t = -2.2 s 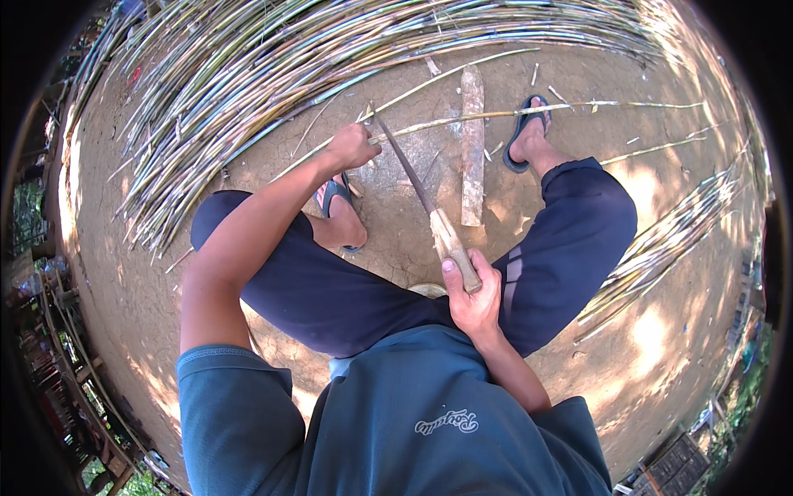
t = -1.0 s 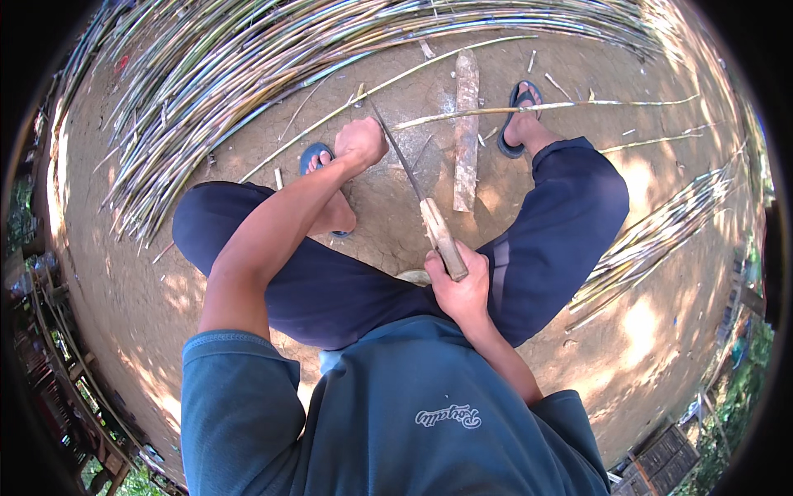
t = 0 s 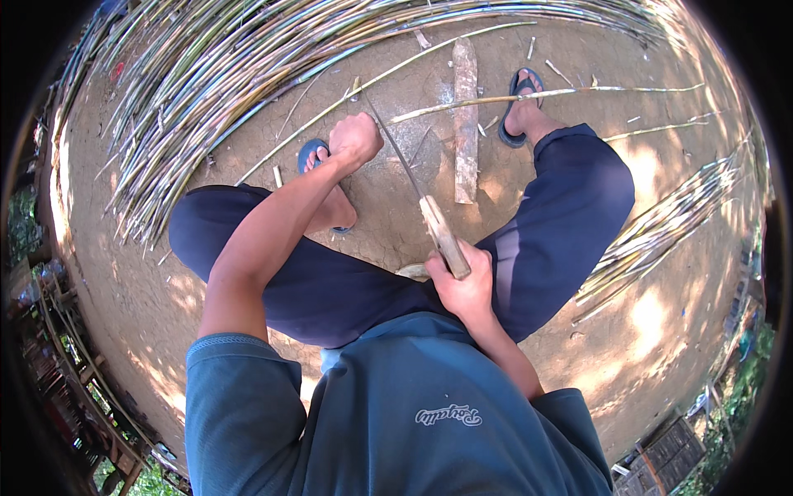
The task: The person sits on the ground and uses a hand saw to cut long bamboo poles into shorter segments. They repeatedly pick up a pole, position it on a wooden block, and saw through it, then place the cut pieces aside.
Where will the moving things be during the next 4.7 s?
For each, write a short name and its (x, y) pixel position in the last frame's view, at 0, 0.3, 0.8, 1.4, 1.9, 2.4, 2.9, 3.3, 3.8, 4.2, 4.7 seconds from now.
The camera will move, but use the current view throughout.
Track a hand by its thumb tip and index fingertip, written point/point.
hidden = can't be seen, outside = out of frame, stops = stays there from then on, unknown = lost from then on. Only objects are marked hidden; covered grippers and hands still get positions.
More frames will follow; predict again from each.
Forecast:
hand saw with wooden handle: (418, 191) (425, 204) (416, 182) (412, 179) (426, 217) (435, 214) (422, 185) (417, 181) (412, 177) (418, 184) (427, 187)
long thin bamboo pole: (527, 95) (525, 103) (528, 102) (530, 106) (524, 108) (531, 109) (530, 90) (532, 112) (525, 105) (531, 114) (534, 120)
left hand: (368, 138)/(362, 139) (371, 139)/(365, 139) (372, 142)/(368, 141) (373, 145)/(368, 143) (364, 139)/(359, 138) (370, 141)/(368, 138) (366, 128)/(365, 124) (386, 155)/(381, 153) (373, 139)/(368, 140) (381, 151)/(377, 146) (390, 151)/(383, 151)
right hand: (434, 255)/(443, 261) (437, 264)/(446, 270) (431, 245)/(440, 250) (425, 242)/(433, 248) (438, 281)/(444, 282) (446, 281)/(452, 285) (435, 250)/(444, 256) (428, 236)/(435, 242) (422, 222)/(433, 239) (431, 235)/(434, 240) (443, 242)/(446, 245)

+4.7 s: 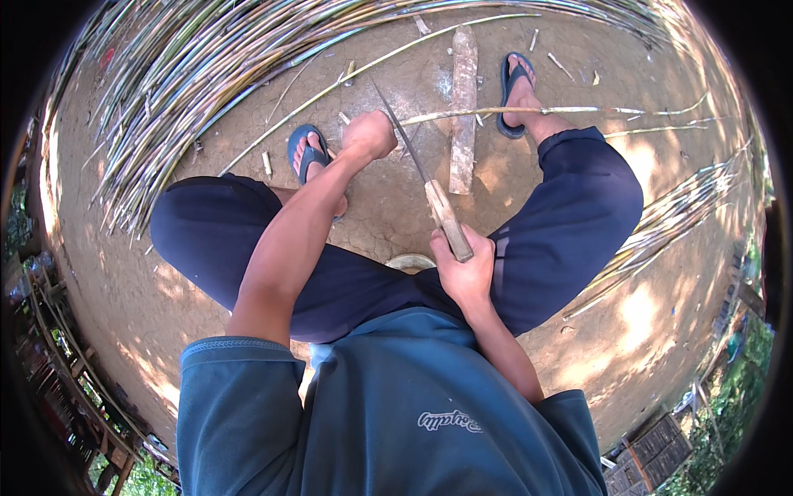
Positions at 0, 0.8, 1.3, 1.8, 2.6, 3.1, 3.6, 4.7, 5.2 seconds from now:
hand saw with wooden handle: (423, 176) (420, 176) (458, 139) (437, 164) (400, 197) (399, 189) (400, 183) (405, 194) (409, 192)
long thin bamboo pole: (535, 110) (532, 110) (540, 91) (511, 64) (493, 65) (491, 65) (492, 67) stops
left hand: (383, 137)/(376, 136) (382, 142)/(373, 140) (392, 150)/(376, 137) (378, 143)/(369, 140) (363, 141)/(354, 139) (367, 139)/(356, 139) (367, 142)/(359, 140) (361, 145)/(356, 143) (368, 150)/(362, 147)
right hand: (438, 234)/(441, 237) (431, 233)/(434, 236) (455, 204)/(458, 216) (446, 217)/(453, 227) (422, 247)/(429, 252) (422, 242)/(430, 250) (423, 234)/(430, 240) (424, 241)/(433, 247) (424, 241)/(435, 246)

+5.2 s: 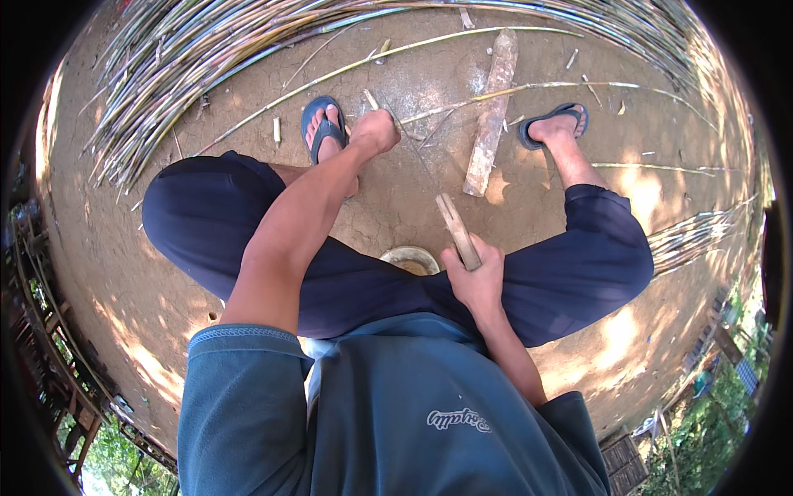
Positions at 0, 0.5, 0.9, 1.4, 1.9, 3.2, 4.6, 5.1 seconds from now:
hand saw with wooden handle: (436, 190) (425, 154) (437, 184) (425, 154) (433, 175) (429, 183) (402, 181) (407, 174)
long thin bamboo pole: (535, 84) (537, 87) (536, 87) (536, 88) (531, 77) (526, 77) (496, 70) (497, 67)
left hand: (390, 136)/(383, 131) (391, 134)/(385, 130) (394, 135)/(386, 132) (394, 135)/(387, 131) (384, 120)/(376, 116) (377, 127)/(367, 123) (360, 127)/(357, 123) (361, 116)/(355, 115)
right hand: (445, 243)/(453, 250) (444, 217)/(452, 225) (450, 238)/(459, 246) (441, 214)/(449, 220) (451, 233)/(459, 241) (449, 234)/(455, 243) (428, 238)/(433, 201) (432, 231)/(439, 194)

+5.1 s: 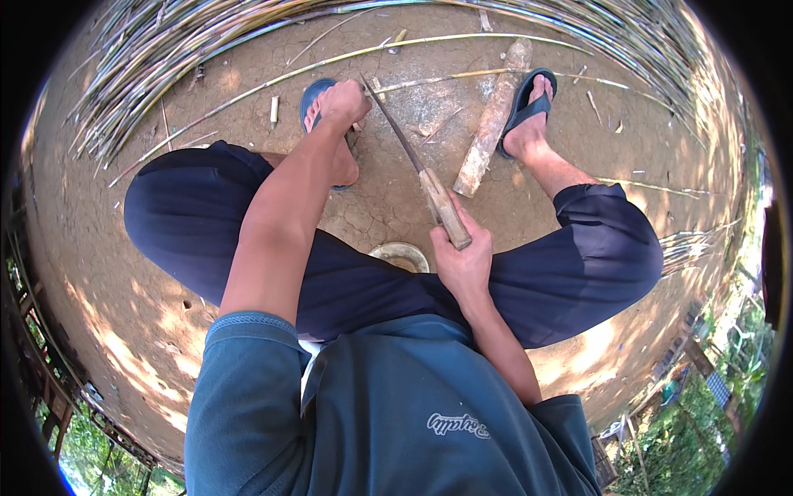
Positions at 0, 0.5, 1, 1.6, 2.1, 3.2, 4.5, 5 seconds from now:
hand saw with wooden handle: (419, 167) (413, 165) (416, 171) (405, 157) (409, 172) (413, 169) (397, 158) (406, 157)
long thin bamboo pole: (511, 71) (508, 76) (505, 78) (503, 75) (505, 78) (500, 65) (492, 68) (509, 64)
left hand: (364, 102)/(357, 100) (365, 115)/(360, 112) (360, 116)/(356, 112) (360, 115)/(346, 107) (358, 118)/(346, 106) (342, 97)/(334, 104) (341, 104)/(334, 101) (344, 97)/(335, 90)
right hand: (440, 229)/(450, 191) (435, 224)/(443, 187) (436, 222)/(443, 187) (431, 214)/(437, 178) (432, 223)/(438, 189) (442, 227)/(448, 192) (421, 217)/(428, 182) (428, 214)/(435, 180)

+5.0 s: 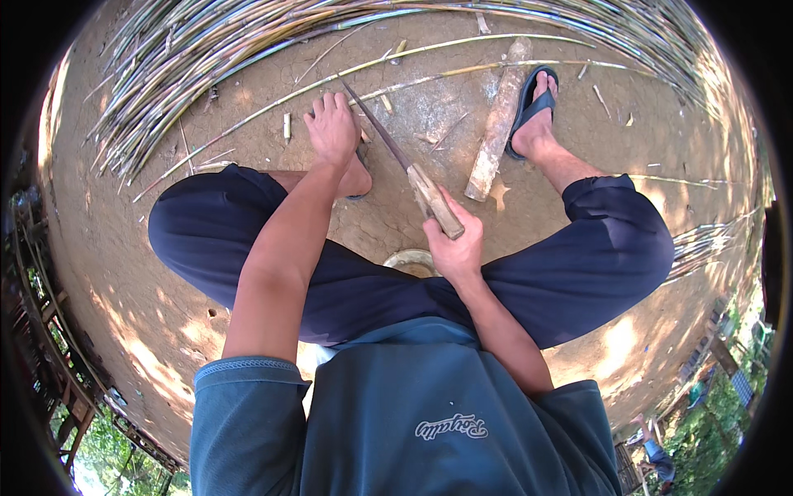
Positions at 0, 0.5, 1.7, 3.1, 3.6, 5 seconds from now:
hand saw with wooden handle: (406, 165) (415, 153) (414, 103) (418, 206) (415, 162) (397, 132)
long thin bamboo pole: (498, 64) (517, 75) (558, 129) (532, 88) (553, 126) (532, 102)
left hand: (349, 111)/(341, 105) (346, 122)/(337, 121) (374, 191)/(362, 186) (357, 122)/(344, 124) (384, 155)/(377, 152) (384, 129)/(377, 128)
right hand: (431, 219)/(436, 185) (438, 216)/(445, 176) (426, 182)/(433, 126) (439, 279)/(448, 229) (427, 225)/(438, 182) (409, 176)/(423, 155)

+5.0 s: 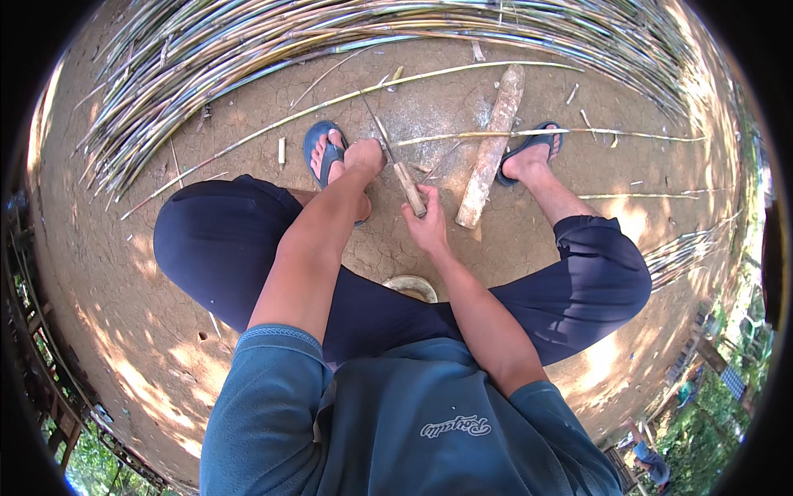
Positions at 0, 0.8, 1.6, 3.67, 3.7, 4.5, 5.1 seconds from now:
hand saw with wooden handle: (394, 160) (425, 196) (456, 253) (486, 203) (483, 186) (475, 166) (484, 188)
long thin bamboo pole: (527, 133) (527, 127) (574, 162) (618, 116) (617, 117) (621, 118) (622, 132)
left hand: (378, 154)/(371, 153) (390, 154)/(380, 150) (408, 189)/(400, 188) (391, 104)/(395, 105) (393, 103)/(397, 103) (399, 107)/(402, 101) (408, 118)/(409, 109)
right hand: (404, 205)/(418, 184) (441, 248)/(446, 214) (466, 323)/(482, 277) (475, 308)/(511, 248) (472, 305)/(507, 244) (468, 292)/(497, 233) (472, 293)/(507, 233)

